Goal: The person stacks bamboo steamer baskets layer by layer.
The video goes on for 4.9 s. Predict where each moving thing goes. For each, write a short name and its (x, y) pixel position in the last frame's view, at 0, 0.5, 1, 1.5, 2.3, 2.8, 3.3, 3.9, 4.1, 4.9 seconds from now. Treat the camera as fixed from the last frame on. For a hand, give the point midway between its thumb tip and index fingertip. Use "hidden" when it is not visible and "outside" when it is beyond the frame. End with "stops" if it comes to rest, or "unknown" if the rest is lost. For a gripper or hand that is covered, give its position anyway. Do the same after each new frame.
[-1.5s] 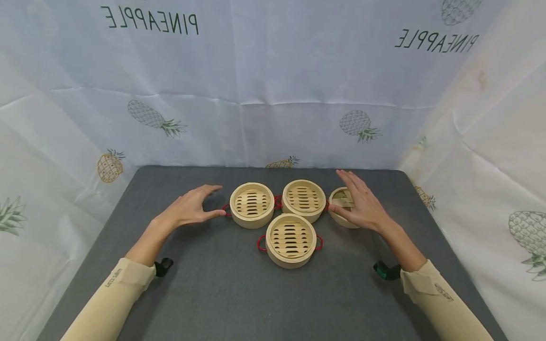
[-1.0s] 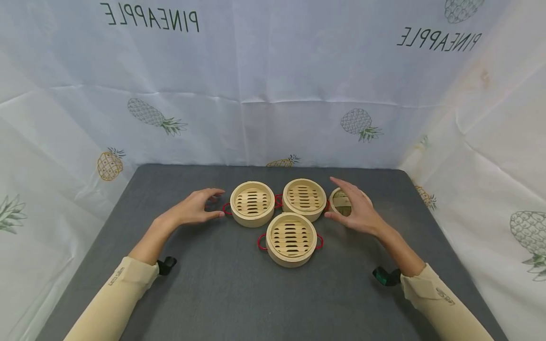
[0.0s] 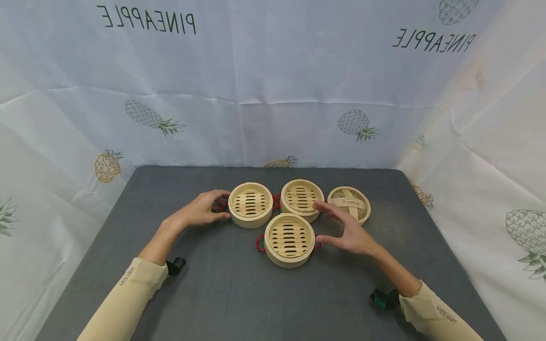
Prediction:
bamboo steamer basket with red handles: (289, 240) (289, 240) (288, 242) (289, 242) (288, 242) (288, 241) (288, 230) (281, 215) (278, 211) (264, 199)
right hand: (317, 222) (311, 232) (306, 234) (299, 238) (293, 244) (293, 240) (292, 230) (285, 215) (283, 210) (266, 197)

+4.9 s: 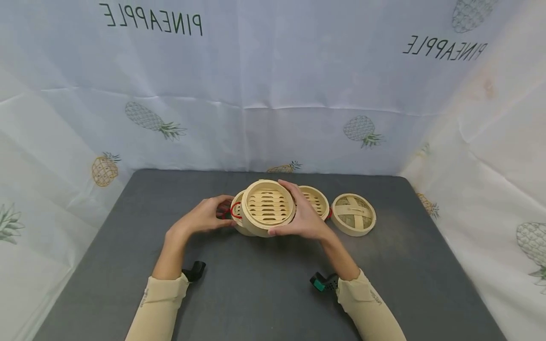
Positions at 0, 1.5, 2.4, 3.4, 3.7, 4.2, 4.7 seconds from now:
bamboo steamer basket with red handles: (268, 207) (257, 200) stops
right hand: (271, 205) (260, 196) (257, 198) (264, 198) (293, 193) (306, 202) (305, 205)

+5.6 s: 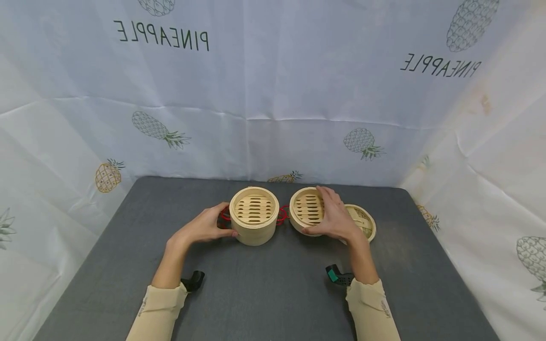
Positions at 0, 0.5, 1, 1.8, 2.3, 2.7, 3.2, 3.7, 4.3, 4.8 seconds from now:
bamboo steamer basket with red handles: (310, 209) (315, 205) (317, 203) (315, 199) (307, 198) (297, 195) (282, 194) (267, 195) (257, 196) (252, 198)
right hand: (310, 208) (316, 205) (318, 203) (316, 199) (308, 197) (297, 194) (282, 192) (267, 193) (256, 193) (250, 195)

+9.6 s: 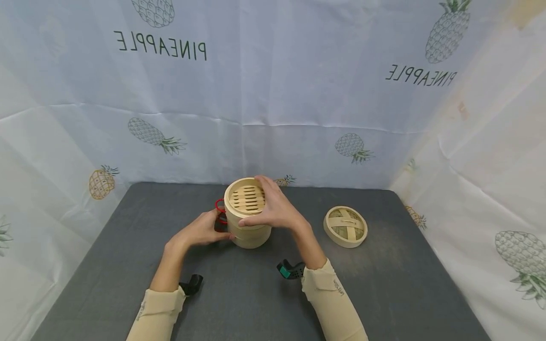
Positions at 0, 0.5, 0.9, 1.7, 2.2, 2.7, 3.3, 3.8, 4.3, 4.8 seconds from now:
right hand: (245, 200) (246, 199) (244, 199) (252, 198) (267, 197) (281, 202) (301, 206) (315, 204) (329, 203) (342, 205)

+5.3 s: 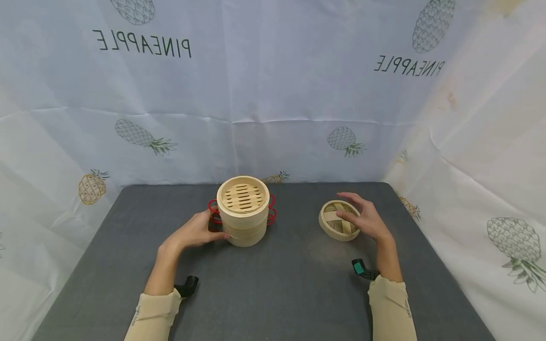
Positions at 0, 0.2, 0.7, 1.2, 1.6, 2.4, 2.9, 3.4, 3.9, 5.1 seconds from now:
woven bamboo steamer lid: (340, 220) (340, 220) (340, 220) (340, 220) (340, 220) (339, 220) (338, 217) (334, 214) (329, 208) (308, 190)
right hand: (340, 205) (341, 207) (343, 213) (343, 215) (341, 216) (342, 216) (343, 212) (342, 207) (338, 201) (317, 182)

